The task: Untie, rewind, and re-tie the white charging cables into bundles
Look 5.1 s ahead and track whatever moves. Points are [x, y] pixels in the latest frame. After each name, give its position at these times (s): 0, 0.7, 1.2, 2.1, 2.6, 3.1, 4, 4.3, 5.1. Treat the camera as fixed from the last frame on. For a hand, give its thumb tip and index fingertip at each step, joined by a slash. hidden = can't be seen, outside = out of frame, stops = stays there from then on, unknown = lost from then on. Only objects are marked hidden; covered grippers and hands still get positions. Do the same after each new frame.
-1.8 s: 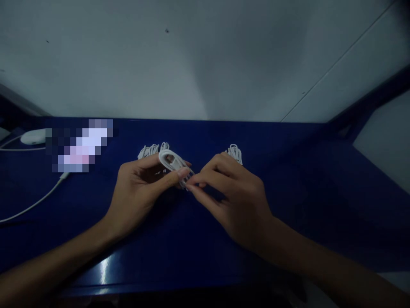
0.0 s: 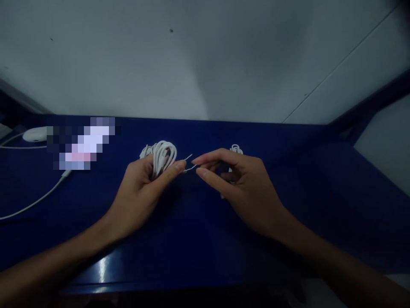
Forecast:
coiled white USB cable: [163, 160] [167, 161] [166, 160] [182, 173] [191, 182] [191, 180] [185, 177] [186, 178] [188, 179]
white twist tie: [188, 167] [189, 171] [197, 164] hidden hidden hidden hidden hidden hidden
left hand: [189, 165]/[167, 185] [190, 167]/[164, 187] [188, 164]/[184, 171] [184, 164]/[198, 170] [198, 176]/[202, 156] [195, 173]/[197, 150] [192, 169]/[192, 150] [192, 169]/[192, 150] [181, 159]/[199, 150]
right hand: [198, 172]/[192, 169] [200, 170]/[201, 179] [209, 168]/[209, 171] [203, 167]/[202, 171] [192, 176]/[194, 178] [195, 180]/[198, 167] [194, 170]/[189, 173] [189, 176]/[182, 178] [189, 173]/[184, 174]

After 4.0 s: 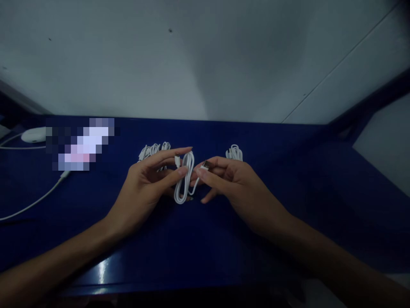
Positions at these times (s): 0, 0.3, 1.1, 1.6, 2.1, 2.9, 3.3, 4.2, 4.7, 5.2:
coiled white USB cable: [184, 178] [185, 179] [188, 180] [192, 181] [182, 176] [192, 177] [198, 177] [198, 177] [198, 182] [193, 187]
left hand: [191, 169]/[192, 150] [192, 170]/[192, 151] [181, 160]/[199, 150] [183, 164]/[204, 160] [181, 159]/[194, 153] [180, 156]/[192, 155] [183, 162]/[191, 167] [190, 169]/[196, 165] [192, 172]/[193, 168] [195, 180]/[196, 173]
right hand: [193, 170]/[189, 174] [189, 177]/[181, 179] [188, 174]/[184, 175] [192, 167]/[195, 184] [190, 172]/[186, 189] [193, 166]/[182, 173] [193, 166]/[187, 179] [198, 167]/[197, 192] [200, 164]/[191, 190] [192, 178]/[193, 202]

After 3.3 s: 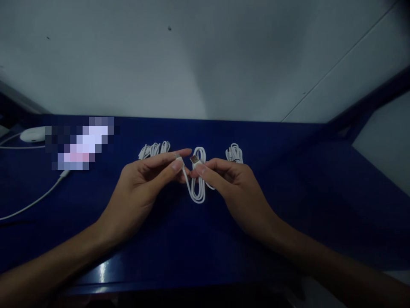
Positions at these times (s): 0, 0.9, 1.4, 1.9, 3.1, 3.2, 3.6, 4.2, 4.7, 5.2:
coiled white USB cable: [198, 175] [198, 175] [198, 180] [193, 185] [195, 186] stops
left hand: [184, 161]/[191, 166] [190, 168]/[196, 164] [192, 171]/[193, 167] [195, 179]/[196, 172] [193, 171]/[197, 165] stops
right hand: [193, 164]/[187, 177] [198, 166]/[198, 190] [201, 163]/[191, 189] [192, 176]/[193, 201] [196, 169]/[197, 196] [197, 168]/[199, 196] [197, 170]/[198, 198] stops

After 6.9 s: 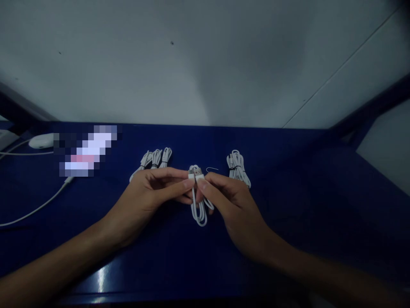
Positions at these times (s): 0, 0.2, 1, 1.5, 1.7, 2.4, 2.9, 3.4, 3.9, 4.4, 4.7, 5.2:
left hand: [196, 184]/[198, 175] [195, 185]/[198, 176] [197, 184]/[199, 177] [197, 185]/[199, 178] [196, 185]/[199, 179] [195, 185]/[199, 177] [196, 184]/[200, 177] [196, 187]/[200, 180] [198, 188]/[204, 184] [196, 186]/[203, 180] [195, 185]/[200, 178] [195, 184]/[199, 178]
right hand: [197, 179]/[200, 207] [197, 180]/[201, 208] [197, 181]/[200, 209] [198, 182]/[200, 209] [197, 181]/[199, 208] [197, 180]/[199, 207] [198, 181]/[201, 209] [196, 183]/[199, 211] [196, 185]/[198, 212] [195, 181]/[196, 211] [197, 181]/[193, 209] [196, 180]/[190, 206]

